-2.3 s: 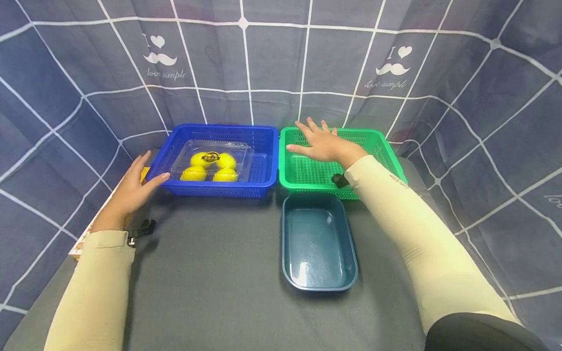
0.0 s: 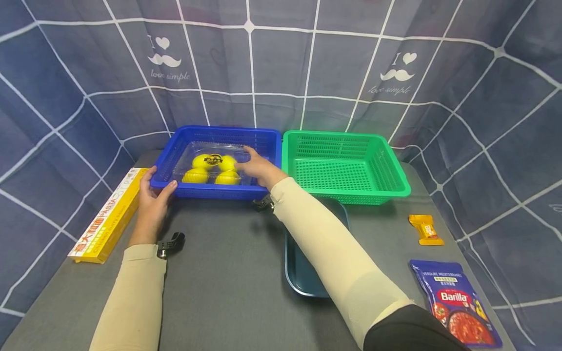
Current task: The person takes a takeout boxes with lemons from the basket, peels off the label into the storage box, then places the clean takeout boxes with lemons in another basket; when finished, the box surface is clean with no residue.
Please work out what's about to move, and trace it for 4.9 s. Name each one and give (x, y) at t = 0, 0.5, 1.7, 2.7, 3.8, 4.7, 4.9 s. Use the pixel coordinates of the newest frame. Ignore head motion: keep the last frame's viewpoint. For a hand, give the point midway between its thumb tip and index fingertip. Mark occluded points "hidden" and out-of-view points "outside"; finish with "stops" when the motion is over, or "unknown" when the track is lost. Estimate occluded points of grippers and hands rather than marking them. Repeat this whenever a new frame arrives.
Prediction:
clear plastic box of lemons: (212, 166) (212, 166) (213, 163) (213, 153) (204, 167) (206, 193) (208, 198)
round black and gold label: (213, 160) (213, 159) (216, 154) (213, 143) (204, 155) (206, 182) (207, 186)
right hand: (235, 155) (236, 156) (239, 152) (243, 139) (240, 148) (245, 174) (247, 178)

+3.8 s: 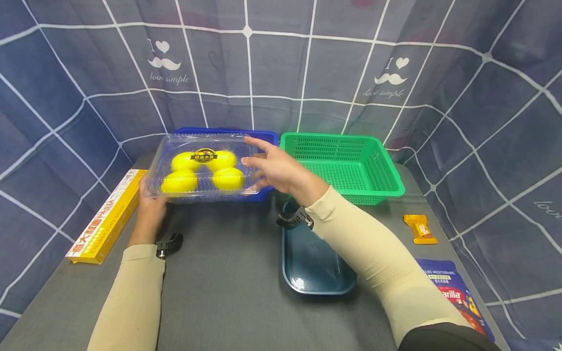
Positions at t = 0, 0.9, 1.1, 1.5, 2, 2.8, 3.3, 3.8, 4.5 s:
clear plastic box of lemons: (204, 168) (206, 193) (208, 197) (211, 209) (216, 227) (222, 237) stops
round black and gold label: (204, 156) (206, 182) (207, 186) (209, 197) (214, 214) (221, 227) stops
left hand: (154, 177) (158, 175) (158, 173) (156, 175) (158, 176) (158, 176) (157, 176) (157, 176) (146, 187)
right hand: (238, 149) (244, 174) (245, 178) (249, 187) (253, 204) (255, 218) (254, 220) stops

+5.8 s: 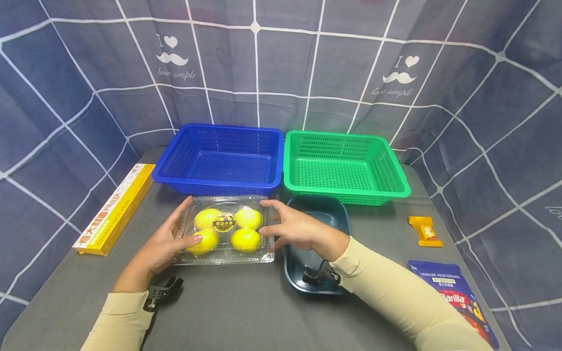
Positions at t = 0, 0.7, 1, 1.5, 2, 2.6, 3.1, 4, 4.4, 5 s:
round black and gold label: (225, 222) (225, 222) (225, 222) (224, 224) (224, 224) (224, 223) (225, 225) (261, 215) (280, 214) (306, 224)
right hand: (256, 219) (258, 200) (237, 208) (226, 220) (227, 218) (228, 219) (224, 220) (264, 210) (283, 210) (310, 220)

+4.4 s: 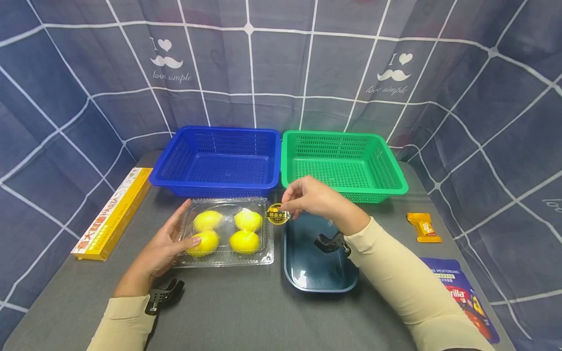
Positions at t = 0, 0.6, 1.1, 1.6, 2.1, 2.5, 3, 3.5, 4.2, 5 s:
round black and gold label: (278, 214) (304, 224) (312, 243) stops
left hand: (189, 221) (189, 221) (189, 221) (189, 220) (190, 220) (189, 220) (189, 221) (189, 221) (188, 219) (180, 214)
right hand: (281, 210) (308, 219) (316, 238) (319, 238) (316, 213) (357, 185) (374, 191) stops

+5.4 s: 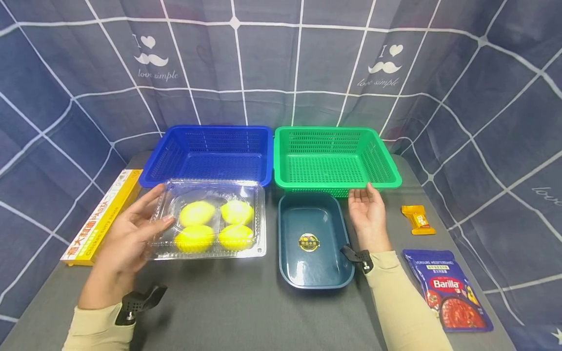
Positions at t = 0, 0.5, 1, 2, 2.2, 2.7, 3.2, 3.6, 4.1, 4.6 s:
clear plastic box of lemons: (212, 219) (232, 187) (283, 162) (322, 148) (328, 151) (327, 160) (331, 165) stops
left hand: (163, 203) (183, 169) (240, 143) (290, 128) (298, 130) (301, 140) (308, 147) (308, 151) (313, 149) unknown

